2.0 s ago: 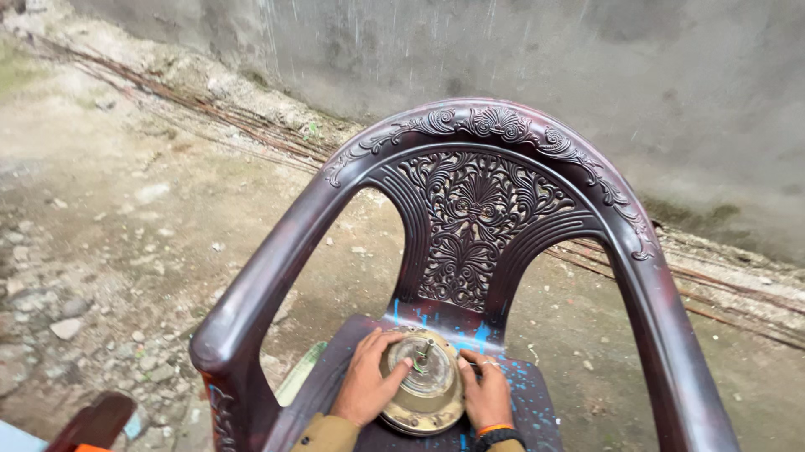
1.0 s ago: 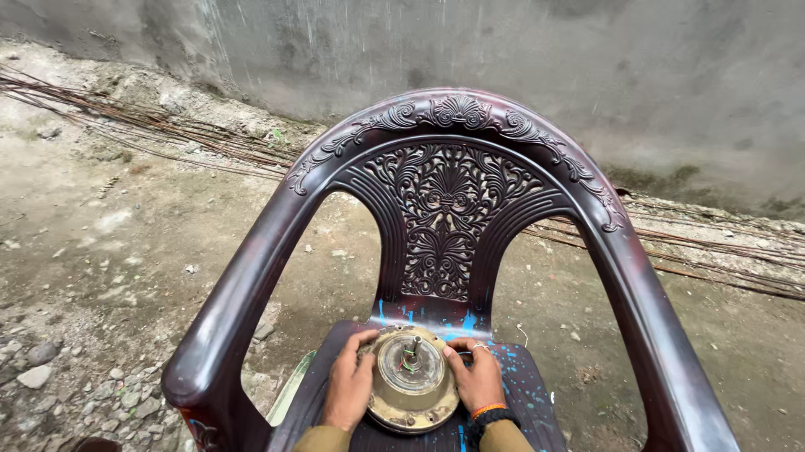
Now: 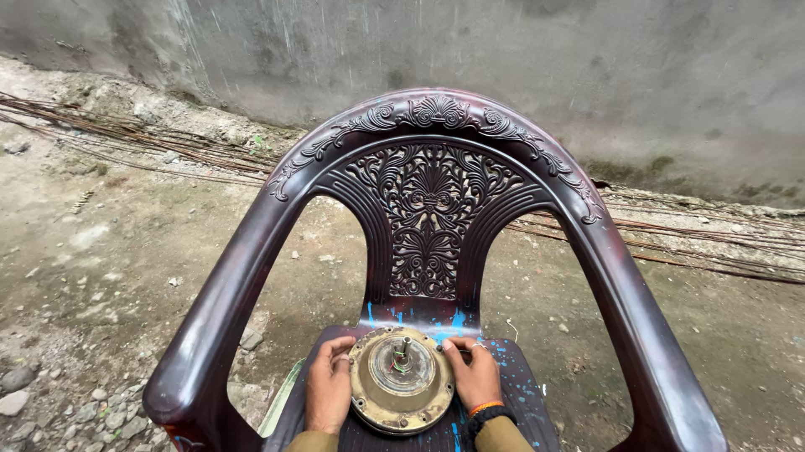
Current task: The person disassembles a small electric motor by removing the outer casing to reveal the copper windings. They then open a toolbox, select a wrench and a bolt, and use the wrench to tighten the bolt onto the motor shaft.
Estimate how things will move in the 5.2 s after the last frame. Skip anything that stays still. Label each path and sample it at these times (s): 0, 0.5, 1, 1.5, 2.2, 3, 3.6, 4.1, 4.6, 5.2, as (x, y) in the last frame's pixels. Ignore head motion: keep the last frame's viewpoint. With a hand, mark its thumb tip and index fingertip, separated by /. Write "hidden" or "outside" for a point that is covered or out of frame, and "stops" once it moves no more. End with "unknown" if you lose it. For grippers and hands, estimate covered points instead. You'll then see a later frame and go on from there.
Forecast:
left hand: (344, 357)/(350, 343) (348, 357)/(356, 342) (354, 354)/(361, 341) (354, 353)/(361, 340) (353, 352)/(361, 337) (352, 348)/(359, 334) stops

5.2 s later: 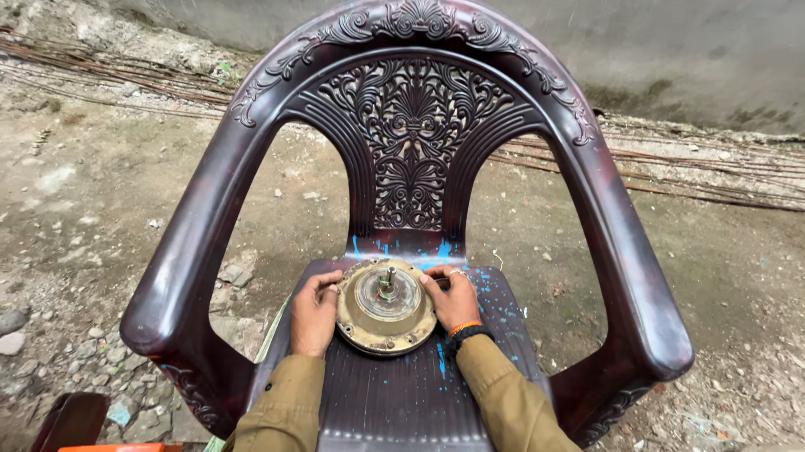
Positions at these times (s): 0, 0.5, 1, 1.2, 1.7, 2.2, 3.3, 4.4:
right hand: (424, 278)/(428, 276) (423, 279)/(427, 276) (425, 278)/(429, 276) (426, 280)/(432, 277) (429, 273)/(427, 266) (430, 271)/(429, 265) (435, 267)/(432, 258) (433, 274)/(434, 264)

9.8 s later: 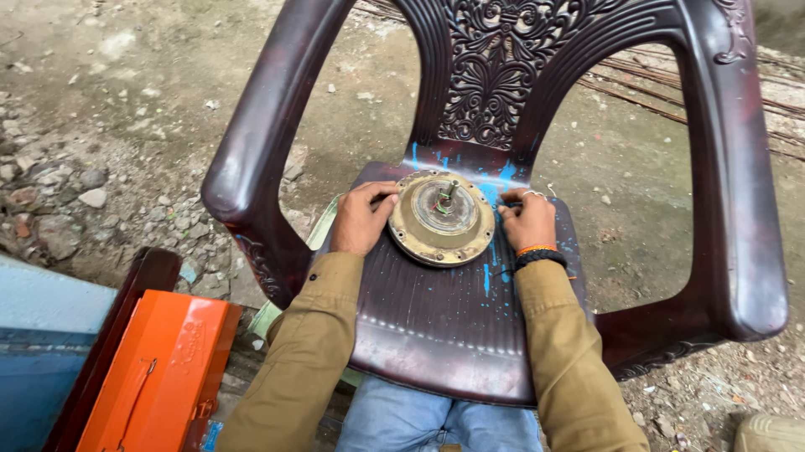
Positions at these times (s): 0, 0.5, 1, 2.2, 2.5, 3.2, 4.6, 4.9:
brass-coloured motor housing with copper windings: (441, 217) (441, 217) (441, 217) (441, 217) (444, 213) (446, 214) (468, 198) (471, 194)
left hand: (393, 198)/(395, 190) (395, 199)/(395, 190) (394, 198)/(393, 190) (397, 198)/(391, 177) (420, 252)/(397, 172) (424, 265)/(394, 169) (438, 254)/(410, 161) (440, 253)/(410, 158)
right hand: (502, 209)/(506, 198) (453, 238)/(467, 244) (436, 257)/(445, 257) (492, 213)/(506, 204) (497, 218)/(504, 200) (497, 219)/(503, 198) (510, 212)/(515, 190) (512, 210)/(521, 186)

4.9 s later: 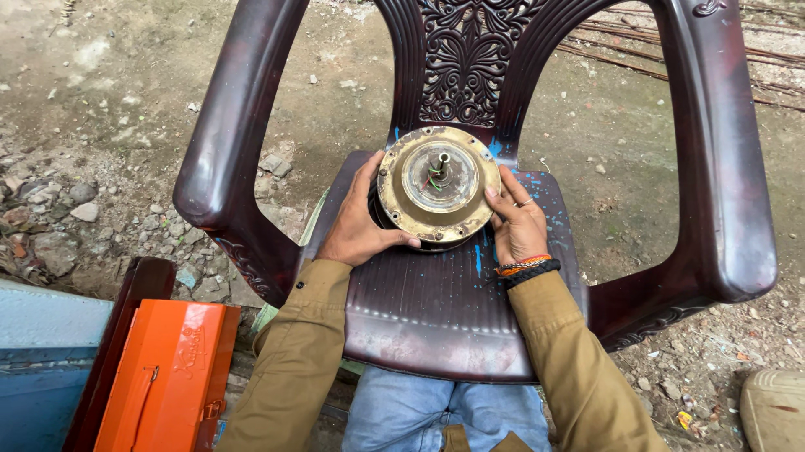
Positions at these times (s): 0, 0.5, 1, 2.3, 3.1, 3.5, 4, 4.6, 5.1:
brass-coloured motor housing with copper windings: (438, 185) (438, 181) (438, 185) (386, 200) (360, 197) (349, 195) (340, 197) (351, 195) (347, 194)
round grey metal motor cover: hidden hidden hidden (422, 212) (422, 212) (422, 212) (422, 212) (426, 211) (454, 209)
silver metal rotor ring: hidden hidden hidden (406, 201) (369, 198) (357, 194) (348, 196) (359, 195) (355, 194)
left hand: (419, 246)/(379, 151) (420, 243)/(379, 150) (426, 234)/(384, 151) (356, 175)/(378, 153) (343, 175)/(386, 155) (335, 173)/(373, 151) (327, 174)/(365, 152) (332, 174)/(370, 150) (335, 173)/(367, 151)
right hand: (492, 194)/(500, 168) (490, 193)/(500, 163) (493, 195)/(497, 169) (420, 241)/(437, 180) (460, 214)/(489, 182) (442, 206)/(453, 187) (481, 193)/(484, 183) (460, 202)/(475, 186) (501, 198)/(505, 190)

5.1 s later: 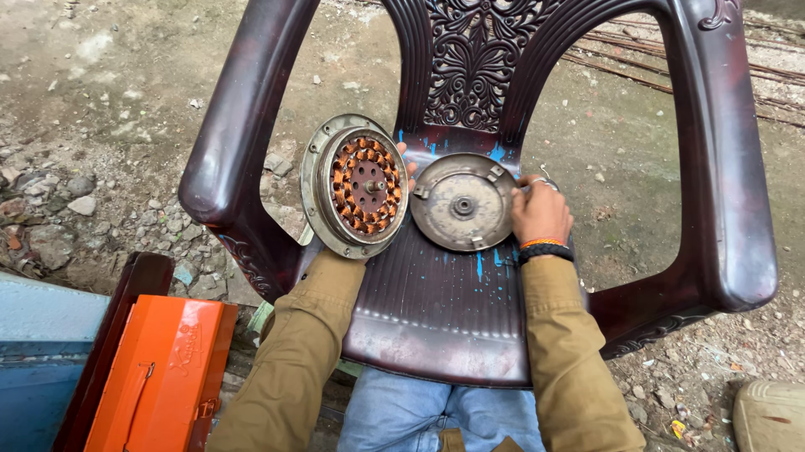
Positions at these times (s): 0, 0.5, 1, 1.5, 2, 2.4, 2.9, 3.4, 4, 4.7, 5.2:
brass-coloured motor housing with copper windings: (356, 185) (369, 188) (380, 196) (377, 197) (378, 194) (379, 194) (406, 182) (415, 180) (401, 178) (408, 173) (397, 165)
round grey metal motor cover: (464, 203) (439, 206) stops
silver metal rotor ring: (365, 185) (377, 189) (388, 198) (384, 198) (386, 197) (387, 198) (414, 186) (423, 182) (442, 167) (460, 164) (555, 163)
left hand: (344, 163)/(378, 141) (367, 166)/(400, 152) (363, 172)/(397, 157) (366, 171)/(399, 157) (367, 172)/(401, 157) (369, 171)/(403, 157) (359, 166)/(414, 166) (363, 174)/(413, 159) (344, 169)/(407, 154) (344, 167)/(408, 152) (334, 167)/(391, 142)
right hand: (516, 191)/(521, 183) (438, 200)/(460, 155) (361, 270)/(413, 145) (353, 256)/(415, 144) (351, 254)/(417, 144) (350, 253)/(414, 146) (373, 231)/(448, 135) (382, 225)/(463, 129) (392, 215)/(455, 128) (447, 206)/(493, 117) (561, 168)/(576, 130)

